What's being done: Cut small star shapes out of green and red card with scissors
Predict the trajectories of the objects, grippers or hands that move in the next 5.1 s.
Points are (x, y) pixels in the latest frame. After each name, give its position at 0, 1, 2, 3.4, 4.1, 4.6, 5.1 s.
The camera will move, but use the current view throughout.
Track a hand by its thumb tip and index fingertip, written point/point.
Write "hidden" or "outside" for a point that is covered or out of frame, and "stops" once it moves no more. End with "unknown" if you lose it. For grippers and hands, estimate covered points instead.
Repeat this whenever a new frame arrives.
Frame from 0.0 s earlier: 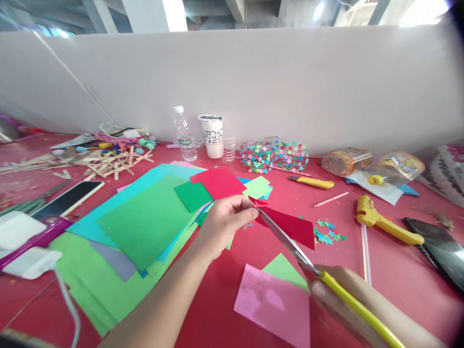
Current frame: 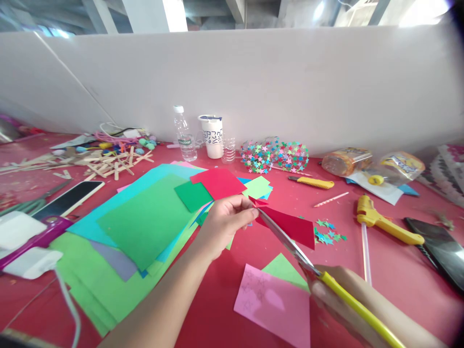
yellow-handled scissors: (319, 275) (320, 271) (317, 271) (335, 238) (355, 218) (339, 224) (334, 234)
red card piece: (289, 225) (291, 213) (286, 193) (302, 231) (324, 204) (311, 221) (295, 216)
left hand: (260, 211)/(255, 215) (259, 207)/(255, 215) (263, 213)/(263, 218) (292, 241)/(286, 246) (293, 219)/(294, 229) (288, 221)/(293, 224) (308, 237)/(306, 240)
right hand: (299, 281)/(320, 312) (319, 277)/(330, 307) (341, 287)/(311, 299) (310, 241)/(323, 255) (322, 214)/(315, 213) (313, 221)/(310, 227) (314, 242)/(327, 253)

